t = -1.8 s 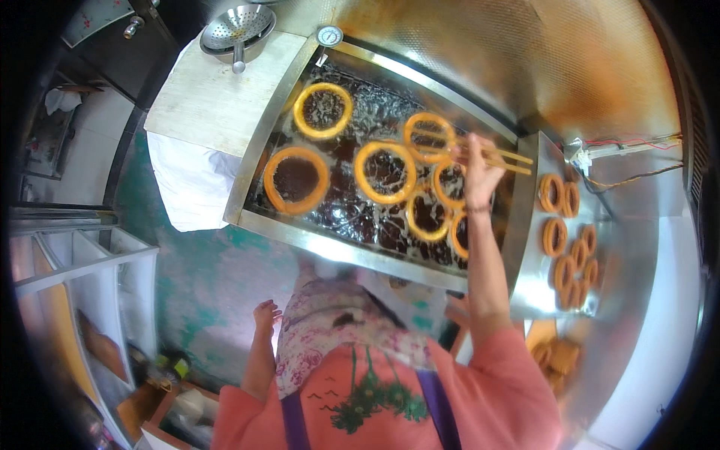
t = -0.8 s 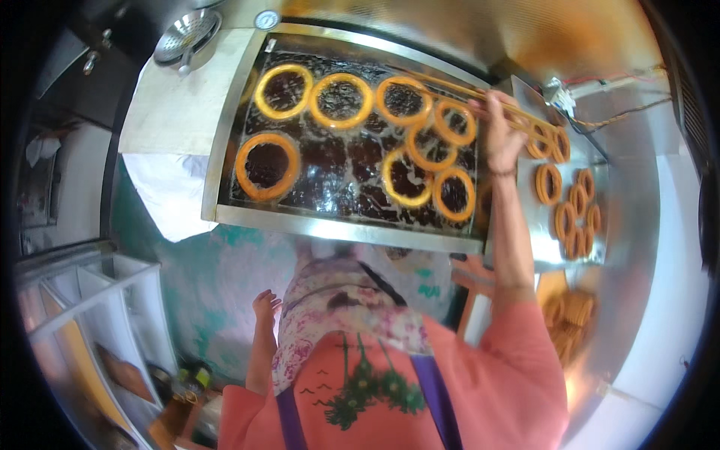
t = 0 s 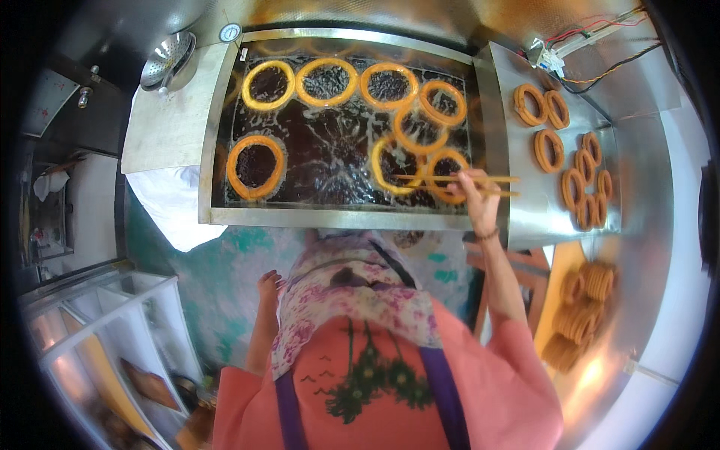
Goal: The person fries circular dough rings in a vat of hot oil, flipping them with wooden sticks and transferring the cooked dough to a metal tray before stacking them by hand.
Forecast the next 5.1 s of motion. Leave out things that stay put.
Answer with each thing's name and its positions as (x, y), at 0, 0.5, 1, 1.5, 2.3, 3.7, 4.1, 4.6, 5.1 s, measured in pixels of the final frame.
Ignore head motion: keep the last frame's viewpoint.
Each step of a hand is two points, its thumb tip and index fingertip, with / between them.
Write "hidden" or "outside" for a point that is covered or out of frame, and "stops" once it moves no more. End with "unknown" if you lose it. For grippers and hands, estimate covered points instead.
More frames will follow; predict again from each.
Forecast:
pair of long wooden chopsticks: (457, 183) (468, 154) (497, 162) (499, 179) (479, 109) (499, 141) (476, 112) (470, 113) (458, 111)
golden dough ring: (421, 128) (421, 128) (421, 128) (421, 128) (442, 131) (442, 140) (439, 134) stops
left hand: (276, 276)/(274, 270) (278, 288)/(278, 282) (278, 284)/(277, 278) (278, 286)/(277, 278) (281, 294)/(279, 288) (277, 295)/(275, 287) (275, 292)/(273, 286) (278, 294)/(276, 288) (280, 295)/(278, 289)
right hand: (465, 174)/(462, 172) (478, 145)/(475, 144) (506, 153)/(503, 152) (498, 164)/(499, 168) (479, 104)/(480, 105) (499, 127)/(497, 129) (481, 105)/(482, 106) (472, 108)/(473, 109) (450, 107)/(451, 108)

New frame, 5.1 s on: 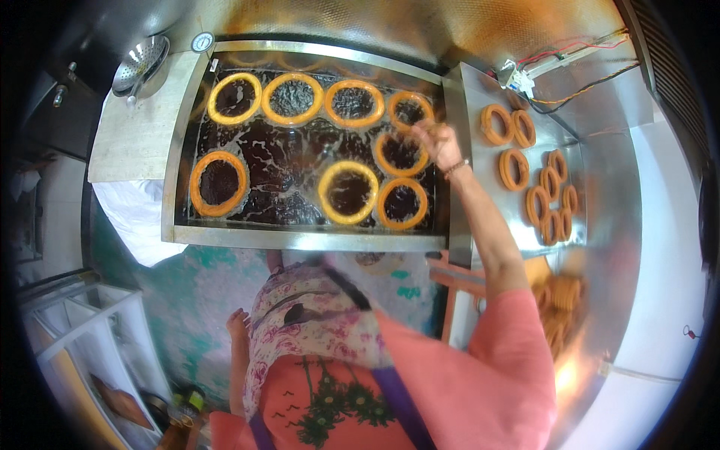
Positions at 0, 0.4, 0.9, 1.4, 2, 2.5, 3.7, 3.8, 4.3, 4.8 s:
pair of long wooden chopsticks: (425, 134) (436, 121) (461, 129) (467, 154) (452, 151) (461, 200) (428, 194) (430, 195) (387, 199) (371, 204)
left hand: (243, 314)/(241, 307) (241, 312)/(240, 306) (240, 311)/(238, 305) (236, 305)/(235, 299) (238, 299)/(237, 293) (243, 299)/(242, 294) (243, 303)/(242, 297) (243, 302)/(241, 297) (241, 303)/(240, 299) (235, 314)/(233, 309)
right hand: (417, 130)/(418, 131) (434, 115)/(435, 116) (457, 121)/(457, 123) (469, 142)/(468, 145) (465, 141)/(463, 143) (471, 189)/(472, 190) (430, 185)/(431, 185) (435, 187)/(436, 185) (421, 188)/(416, 187) (376, 199)/(372, 196)

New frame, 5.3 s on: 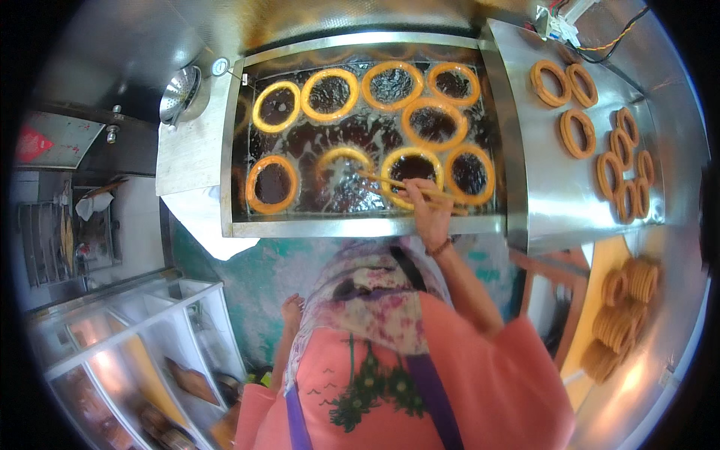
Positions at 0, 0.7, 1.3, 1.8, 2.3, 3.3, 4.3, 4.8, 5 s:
pair of long wooden chopsticks: (414, 190) (377, 169) (477, 198) (449, 204) (506, 179) (475, 163) (457, 189) (381, 174) (381, 167)
pale yellow dough ring: (412, 177) (412, 177) (412, 177) (412, 177) (412, 177) (412, 177) (392, 168) (402, 176) (402, 176)
pale yellow dough ring: (344, 173) (333, 169) (318, 151) (318, 151) (318, 151) (318, 151) (318, 151) (303, 151) (305, 152)
left hand: (298, 299)/(298, 294) (303, 301)/(302, 296) (307, 291)/(306, 286) (301, 280)/(301, 274) (302, 278)/(302, 271) (305, 282)/(306, 277) stops
right hand: (410, 188)/(407, 185) (379, 167)/(378, 163) (487, 188)/(486, 185) (457, 197)/(457, 195) (516, 169)/(512, 165) (513, 164)/(506, 160) (475, 188)/(474, 185) (384, 166)/(381, 164) (383, 159)/(382, 159)

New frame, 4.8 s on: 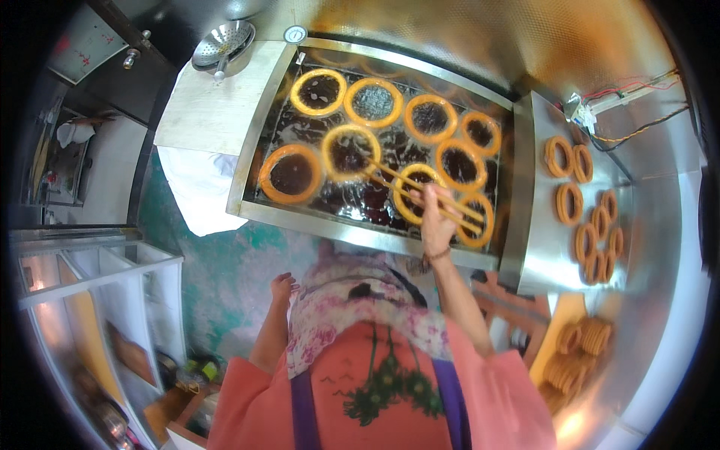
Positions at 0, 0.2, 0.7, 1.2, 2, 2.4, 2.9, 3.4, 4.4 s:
pair of long wooden chopsticks: (428, 197) (424, 191) (435, 187) (435, 203) (476, 260) (470, 262) (491, 277) (518, 274) (439, 194)
pale yellow dough ring: (351, 152) (350, 153) (365, 160) (373, 165) (381, 178) (378, 179) (365, 180) stops
right hand: (433, 191)/(429, 188) (429, 184)/(426, 184) (442, 180)/(438, 179) (449, 199)/(445, 198) (489, 255)/(483, 253) (494, 266)/(487, 263) (513, 284)/(509, 280) (534, 281)/(530, 280) (454, 189)/(451, 188)

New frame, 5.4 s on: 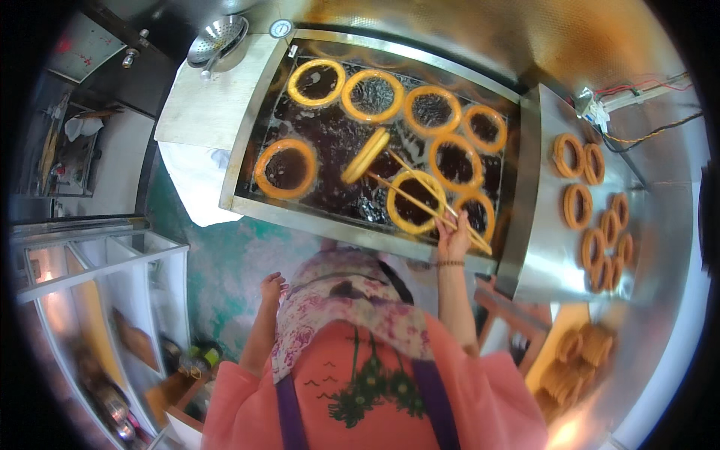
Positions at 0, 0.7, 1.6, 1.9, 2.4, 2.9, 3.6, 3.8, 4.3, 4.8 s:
pair of long wooden chopsticks: (430, 202) (447, 214) (427, 189) (476, 214) (466, 236) (462, 229) (435, 173) (432, 166) (499, 148) (466, 179)
pale yellow dough ring: (415, 201) (415, 201) (415, 201) (415, 201) (422, 199) (401, 194) (378, 186) (376, 187) (391, 186) (391, 186)
pale yellow dough ring: (366, 155) (373, 169) (342, 144) stops
left hand: (280, 278)/(279, 272) (289, 284)/(288, 278) (282, 284)/(282, 278) (282, 282)/(283, 277) (284, 268)/(283, 260) (282, 274)/(282, 267) (286, 301)/(283, 296) (291, 313)/(287, 307) (299, 295)/(296, 289) (287, 275)/(287, 269)
right hand: (466, 214)/(459, 211) (465, 201)/(464, 198) (438, 180)/(438, 179) (501, 211)/(498, 209) (482, 235)/(479, 233) (480, 227)/(477, 226) (457, 152)/(453, 156) (461, 140)/(456, 145) (523, 127)/(520, 130) (472, 169)/(468, 170)

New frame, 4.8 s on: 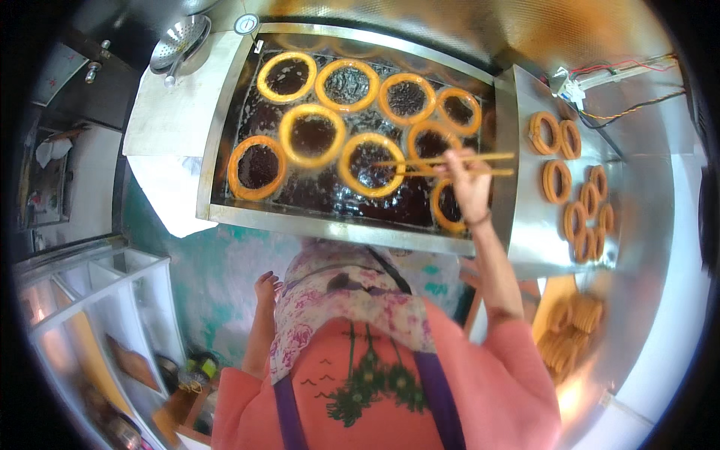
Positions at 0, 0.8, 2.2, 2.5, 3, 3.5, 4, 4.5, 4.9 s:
pair of long wooden chopsticks: (448, 165) (491, 265) (517, 255) (511, 215) (496, 179) (508, 160) (491, 148) (495, 164) (529, 207)
golden dough ring: (434, 146) (434, 146) (434, 146) (437, 148) (442, 154) (457, 165) (459, 167) (463, 183) (462, 183)
golden dough ring: (452, 205) (454, 202) (419, 196) stops
left hand: (273, 277)/(271, 271) (260, 258)/(262, 253) (275, 284)/(275, 276) (277, 276)/(276, 266) (267, 290)/(265, 282) (271, 284)/(269, 275) stops
right hand: (453, 155)/(448, 157) (498, 263)/(496, 261) (529, 255)/(525, 251) (518, 211)/(515, 208) (500, 171)/(498, 172) (514, 152)/(511, 152) (496, 135)/(494, 138) (500, 146)/(499, 149) (537, 190)/(535, 195)

